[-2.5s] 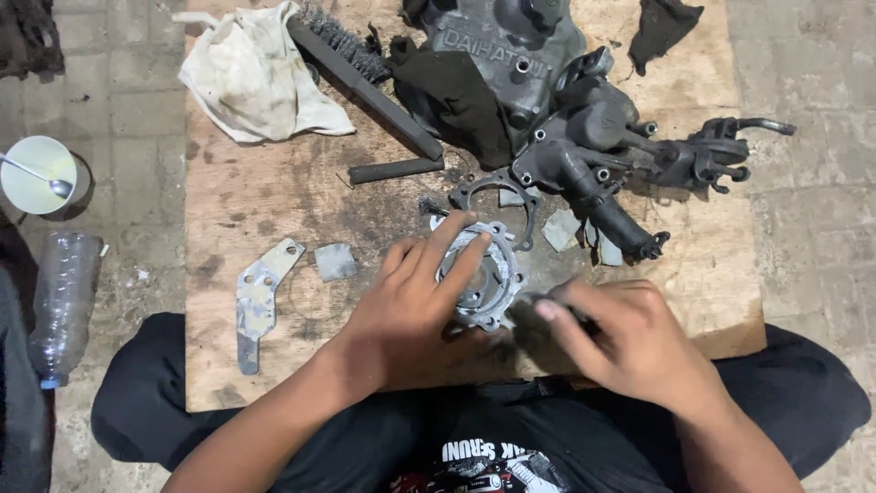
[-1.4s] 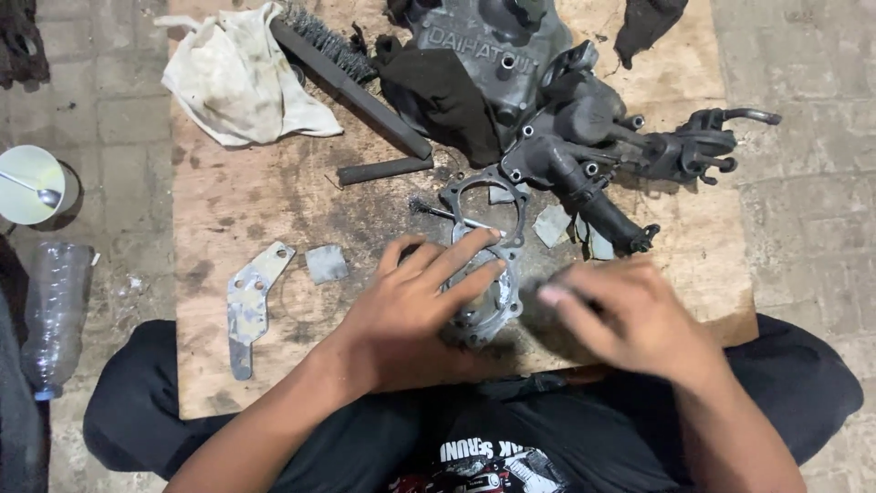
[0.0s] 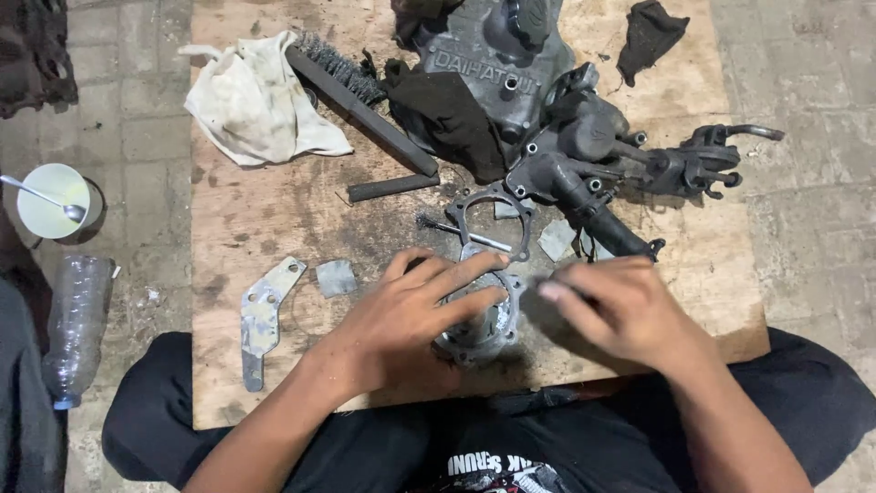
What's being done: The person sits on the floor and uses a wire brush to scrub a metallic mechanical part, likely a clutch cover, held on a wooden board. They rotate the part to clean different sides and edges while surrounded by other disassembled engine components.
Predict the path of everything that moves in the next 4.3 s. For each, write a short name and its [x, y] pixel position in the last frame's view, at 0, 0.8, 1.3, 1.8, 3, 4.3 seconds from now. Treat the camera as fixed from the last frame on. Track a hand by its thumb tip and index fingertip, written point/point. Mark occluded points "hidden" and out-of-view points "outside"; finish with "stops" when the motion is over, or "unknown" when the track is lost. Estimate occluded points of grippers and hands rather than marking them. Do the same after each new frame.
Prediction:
round metal water pump: [471, 315] [469, 318] [469, 307] [475, 296] [469, 288] [465, 288]
small dark scraping tool: [550, 288] [522, 321] [520, 309] [525, 296] [511, 330] [524, 312]
left hand: [453, 376]/[504, 292] [448, 384]/[498, 292] [450, 283]/[476, 230] [473, 367]/[465, 230] [477, 345]/[452, 230] [475, 343]/[464, 227]
right hand: [551, 291]/[554, 299] [528, 330]/[535, 338] [524, 321]/[540, 330] [531, 307]/[539, 313] [521, 348]/[531, 361] [527, 323]/[546, 345]

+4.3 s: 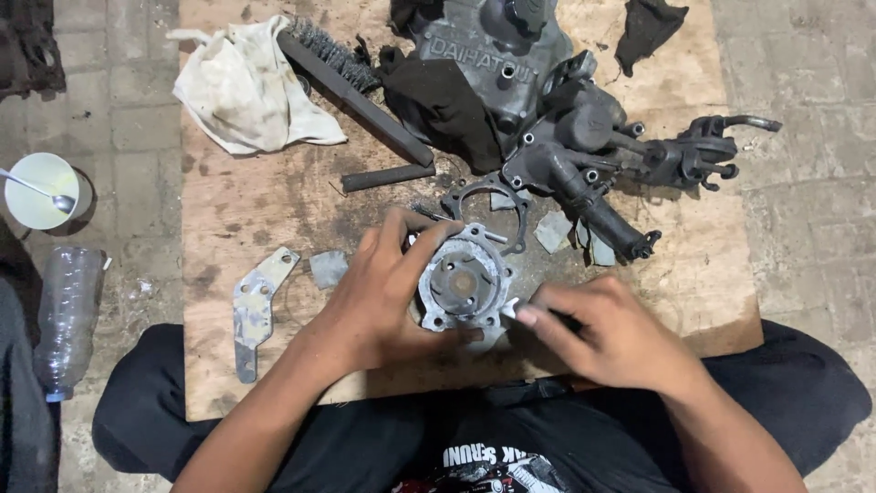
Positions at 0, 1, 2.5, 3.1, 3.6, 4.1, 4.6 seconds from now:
right hand: [526, 318]/[545, 341] [526, 313]/[544, 335] [546, 310]/[534, 307] [536, 321]/[530, 315] [538, 318]/[529, 317] [530, 321]/[526, 320] [535, 317]/[526, 313]

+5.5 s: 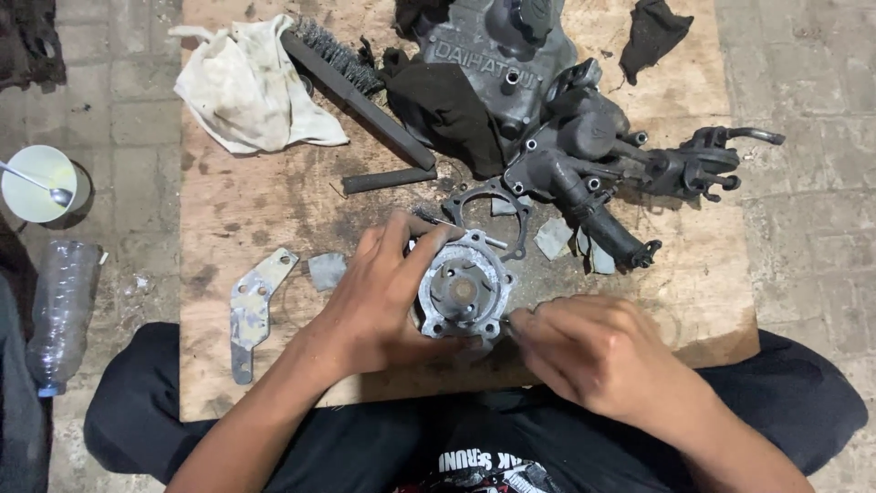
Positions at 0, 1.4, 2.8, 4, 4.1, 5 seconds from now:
left hand: [462, 343]/[451, 225] [480, 346]/[447, 232] [498, 322]/[443, 238] [494, 316]/[451, 247] [490, 316]/[449, 241] [496, 317]/[444, 237]
right hand: [529, 348]/[521, 325] [524, 345]/[532, 344] [527, 327]/[539, 348] [529, 332]/[528, 318] [534, 328]/[525, 316] [531, 327]/[524, 327]

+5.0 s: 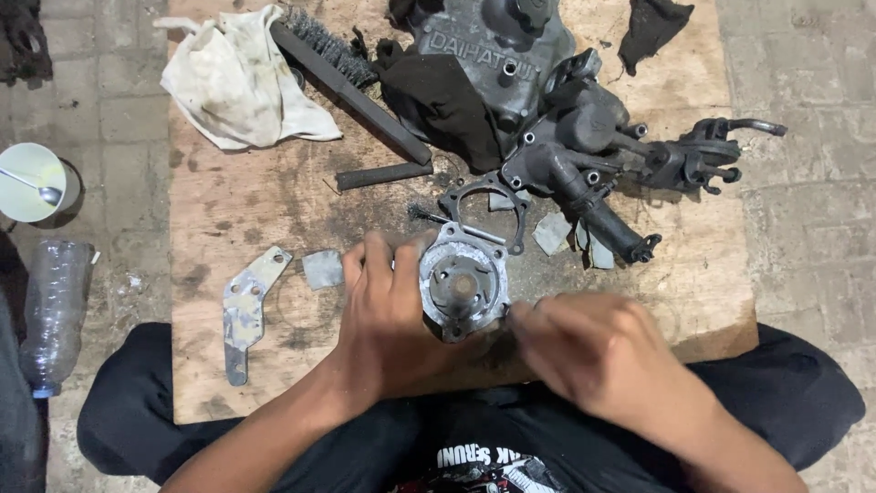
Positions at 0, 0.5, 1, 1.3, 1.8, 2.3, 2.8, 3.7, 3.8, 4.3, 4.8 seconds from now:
small dark scraping tool: [509, 312] [505, 311] [516, 303] [507, 314] [560, 286] hidden hidden [537, 292] [533, 296] [522, 294] [512, 307]
left hand: [494, 315]/[441, 234] [488, 311]/[446, 244] [489, 314]/[441, 241] [490, 311]/[441, 243] [487, 333]/[433, 232] [482, 334]/[439, 228] [483, 340]/[433, 230] [492, 353]/[484, 240] [489, 348]/[482, 241] [483, 340]/[482, 239] [482, 351]/[484, 246]
right hand: [529, 325]/[522, 325] [528, 337]/[526, 320] [536, 313]/[535, 302] [528, 330]/[526, 333] [566, 298]/[562, 276] [536, 355]/[503, 306] [531, 354]/[499, 308] [546, 308]/[540, 279] [537, 308]/[538, 300] [530, 300]/[520, 300] [518, 316]/[513, 320]

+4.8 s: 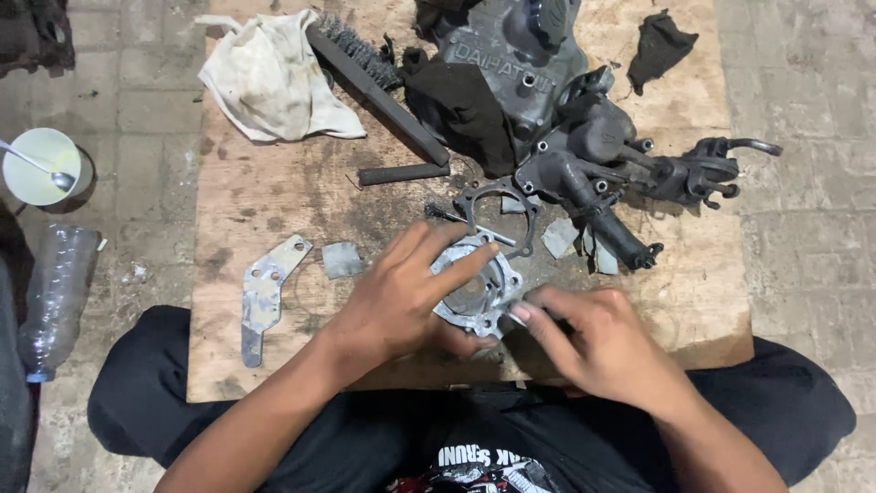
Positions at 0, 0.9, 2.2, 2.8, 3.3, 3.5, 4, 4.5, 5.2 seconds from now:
small dark scraping tool: [517, 307] [527, 285] [519, 313] [520, 312] [519, 312] stops
right hand: [523, 316]/[517, 319] [535, 291]/[534, 302] [523, 319]/[526, 339] [524, 324]/[516, 332] [524, 320]/[522, 333] [523, 329]/[525, 346] [524, 322]/[521, 331] [527, 321]/[535, 337] [523, 330]/[526, 344]

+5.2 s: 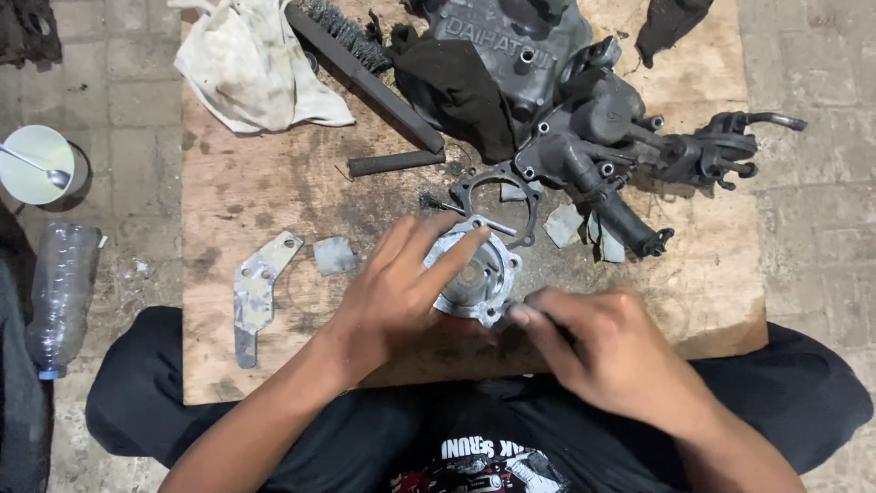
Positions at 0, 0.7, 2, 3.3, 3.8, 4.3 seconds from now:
small dark scraping tool: [515, 308] [513, 315] [523, 293] [533, 313] stops
left hand: [495, 335]/[484, 229] [494, 338]/[483, 228] [495, 333]/[479, 226] [496, 320]/[480, 226] [499, 319]/[471, 225] [504, 313]/[472, 234]
right hand: [525, 323]/[528, 338] [527, 324]/[517, 335] [522, 307]/[524, 320] [547, 323]/[552, 324] [544, 335]/[550, 321] [546, 332]/[544, 312]

